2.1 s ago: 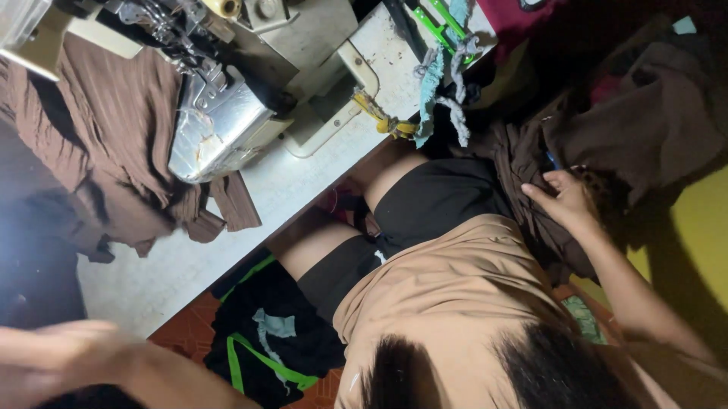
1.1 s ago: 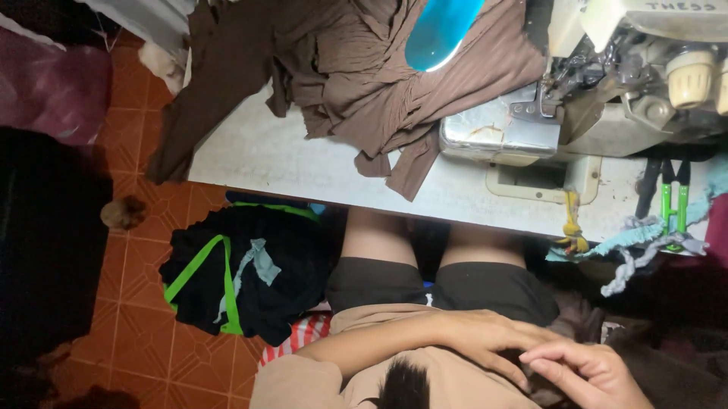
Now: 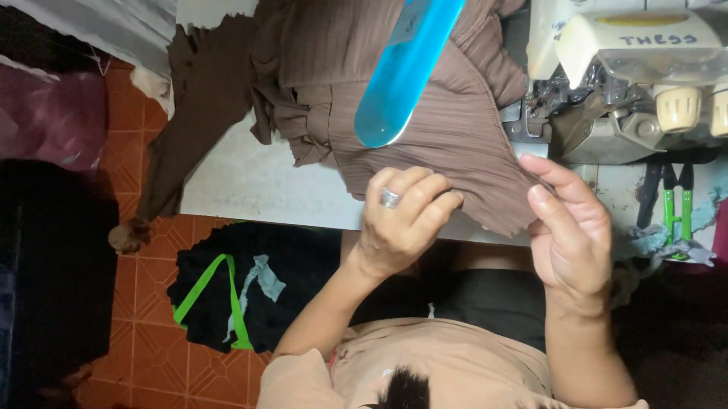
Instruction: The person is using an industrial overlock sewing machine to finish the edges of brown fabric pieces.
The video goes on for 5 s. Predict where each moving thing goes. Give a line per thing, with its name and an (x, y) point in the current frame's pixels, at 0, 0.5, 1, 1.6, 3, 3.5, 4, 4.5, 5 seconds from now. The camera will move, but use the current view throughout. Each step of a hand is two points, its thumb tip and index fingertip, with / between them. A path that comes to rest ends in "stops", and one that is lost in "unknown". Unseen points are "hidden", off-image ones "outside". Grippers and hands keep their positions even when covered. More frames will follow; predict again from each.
brown crinkled garment: (438, 131) (428, 132) (423, 125) (487, 159) (424, 151) (422, 151) (435, 147) (451, 146) (403, 122)
brown ribbed fabric strip: hidden hidden hidden hidden hidden hidden (229, 95) (324, 164) (496, 173)
left hand: (447, 198)/(458, 195) (458, 209)/(451, 213) (453, 201)/(437, 199) (498, 100)/(483, 95) (189, 95)/(183, 86) (235, 82)/(174, 71) (228, 53)/(195, 49) (460, 212)/(455, 209) (521, 132)/(500, 133)
right hand: (536, 191)/(529, 161) (528, 197)/(516, 176) (477, 241)/(497, 185) (522, 205)/(522, 197) (513, 204)/(514, 171) (503, 202)/(513, 152) (523, 203)/(523, 184) (522, 208)/(535, 191) (531, 198)/(521, 203)

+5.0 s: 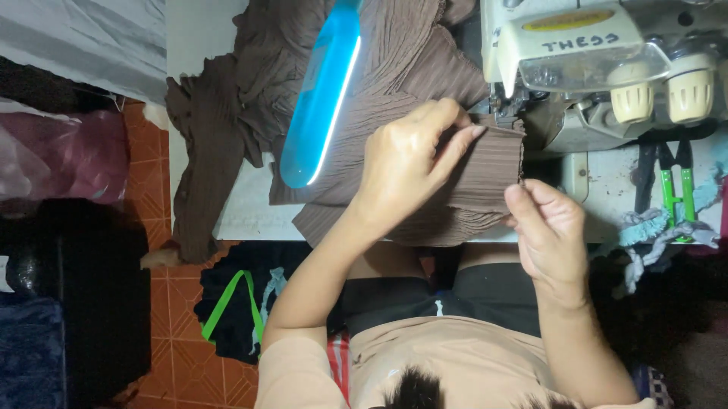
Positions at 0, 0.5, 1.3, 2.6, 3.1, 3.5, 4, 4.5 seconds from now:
brown crinkled garment: (370, 131) (366, 127) (371, 142) (323, 143) (425, 179) (406, 182) (453, 200) (411, 140)
brown ribbed fabric strip: (466, 170) (460, 184) (445, 151) (304, 193) hidden hidden hidden hidden
left hand: (476, 130)/(458, 132) (460, 134)/(440, 143) (470, 181)/(491, 168) (450, 139)/(473, 106) (352, 216)/(373, 176) (434, 310)/(390, 238) (374, 219)/(374, 211) (423, 192)/(428, 176)
right hand: (511, 190)/(502, 196) (500, 207)/(497, 199) (520, 195)/(518, 179) (512, 156)/(499, 205) (405, 236)/(409, 234) (449, 248)/(471, 267) (394, 183)/(380, 174) (463, 205)/(457, 183)

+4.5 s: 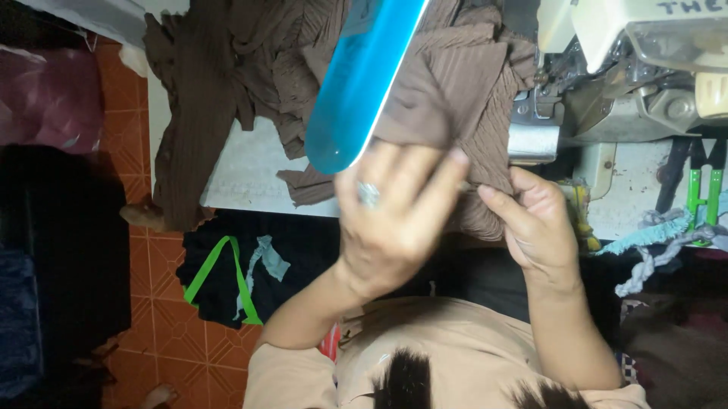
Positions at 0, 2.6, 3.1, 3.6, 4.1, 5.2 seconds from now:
brown crinkled garment: (438, 114) (413, 148) (417, 92) (405, 81) (412, 74) (388, 86)
brown ribbed fabric strip: hidden (158, 83) (407, 156) (496, 168) (492, 172) (486, 164)
left hand: (454, 177)/(461, 159) (64, 41)/(26, 12) (510, 198)/(526, 160) (532, 127)/(516, 129) (539, 128)/(506, 124) (535, 98)/(501, 94)
right hand: (482, 191)/(477, 166) (533, 184)/(538, 174) (532, 193)/(531, 163) (533, 190)/(527, 163) (534, 189)/(530, 161) (545, 175)/(552, 184)

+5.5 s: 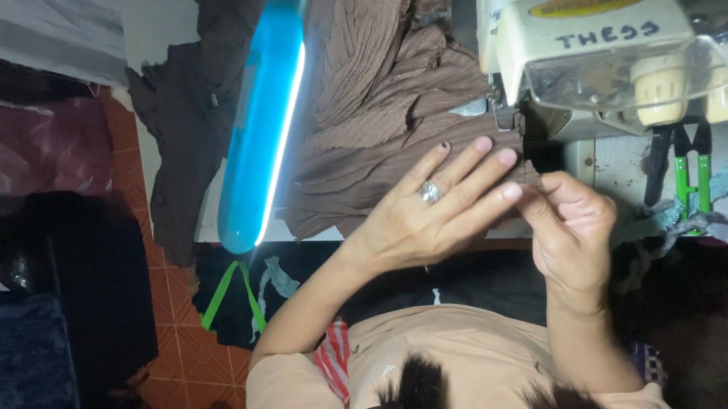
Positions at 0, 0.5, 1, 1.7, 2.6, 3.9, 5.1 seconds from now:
brown crinkled garment: (358, 119) (361, 122) (370, 118) (275, 129) (277, 110) (241, 125) (241, 125)
brown crinkled garment: hidden hidden hidden hidden hidden (619, 350) (438, 251)
brown ribbed fabric strip: (392, 170) (391, 173) (378, 179) (267, 205) hidden hidden hidden
left hand: (489, 216)/(516, 187) (469, 223)/(500, 206) (492, 226)/(488, 209) (422, 122)/(470, 100) (243, 58)/(228, 82) (341, 273)/(363, 275) (411, 280)/(429, 270)
right hand: (520, 190)/(518, 190) (509, 214)/(505, 200) (515, 204)/(518, 214) (522, 144)/(525, 194) (528, 201)/(522, 235) (644, 375)/(665, 367) (463, 259)/(462, 238)

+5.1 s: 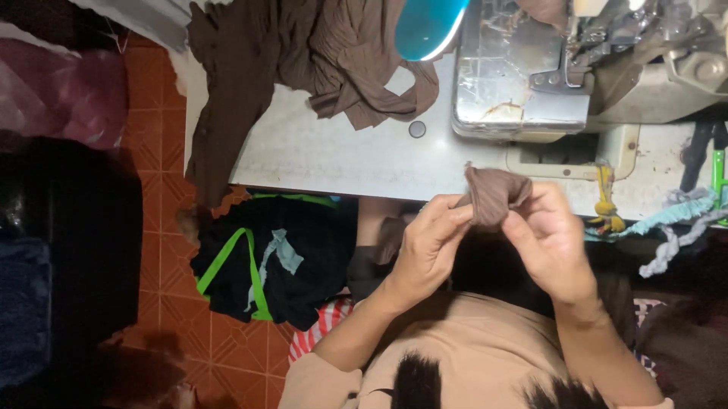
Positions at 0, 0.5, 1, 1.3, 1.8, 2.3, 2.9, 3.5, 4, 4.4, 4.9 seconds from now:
brown crinkled garment: (491, 199) (475, 246) (349, 224) (460, 128) (478, 114) (494, 121) (512, 123) (485, 119) (487, 121) (488, 126) (486, 72)
brown ribbed fabric strip: hidden hidden hidden hidden hidden hidden hidden hidden (242, 50) (305, 77) (440, 134)
left hand: (464, 220)/(484, 211) (455, 281)/(453, 220) (243, 207)/(237, 185) (430, 37)/outside (508, 189)/(489, 166) (464, 155)/(456, 161) (522, 7)/(493, 23) (219, 21)/(207, 8) (232, 6)/(222, 16) unknown
right hand: (513, 211)/(513, 193) (514, 226)/(519, 221) (482, 264)/(461, 236) (515, 180)/(520, 143) (559, 165)/(550, 138) (513, 199)/(556, 130) (570, 154)/(546, 164) (556, 149)/(558, 141) (552, 147)/(555, 141) (560, 149)/(570, 138) (550, 167)/(561, 135)

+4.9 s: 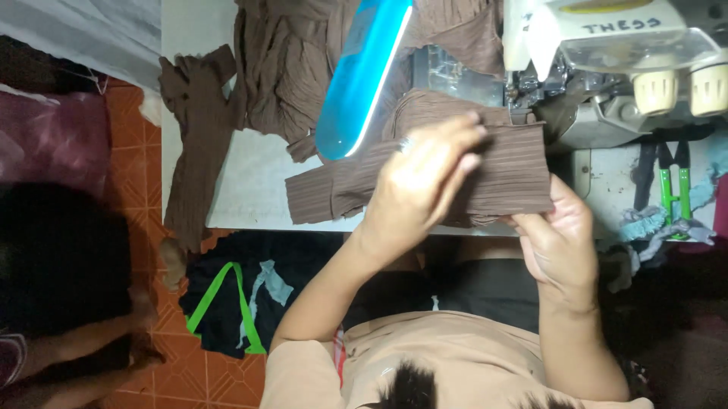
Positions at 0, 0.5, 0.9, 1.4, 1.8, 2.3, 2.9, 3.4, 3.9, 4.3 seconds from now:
brown crinkled garment: (438, 119) (436, 117) (438, 197) (431, 201) (437, 198) (417, 113) (402, 122) (409, 108) (439, 162) (440, 155)
brown ribbed fabric strip: (398, 182) (421, 185) (428, 174) (421, 179) (422, 171) (419, 155) (416, 165) (405, 152) (394, 132) (336, 206)
left hand: (480, 170)/(485, 137) (503, 147)/(495, 144) (504, 118)/(487, 117) (495, 140)/(472, 139) (502, 117)/(474, 117) (484, 180)/(521, 157) (492, 208)/(519, 195) (486, 179)/(500, 167) (467, 111)/(489, 85) (413, 230)/(416, 151)
right hand: (506, 203)/(512, 174) (511, 202)/(511, 180) (556, 190)/(526, 194) (497, 205)/(492, 189) (515, 188)/(510, 177) (538, 178)/(517, 184) (517, 208)/(511, 190) (522, 180)/(515, 193) (529, 163)/(520, 210) (435, 221)/(445, 199)

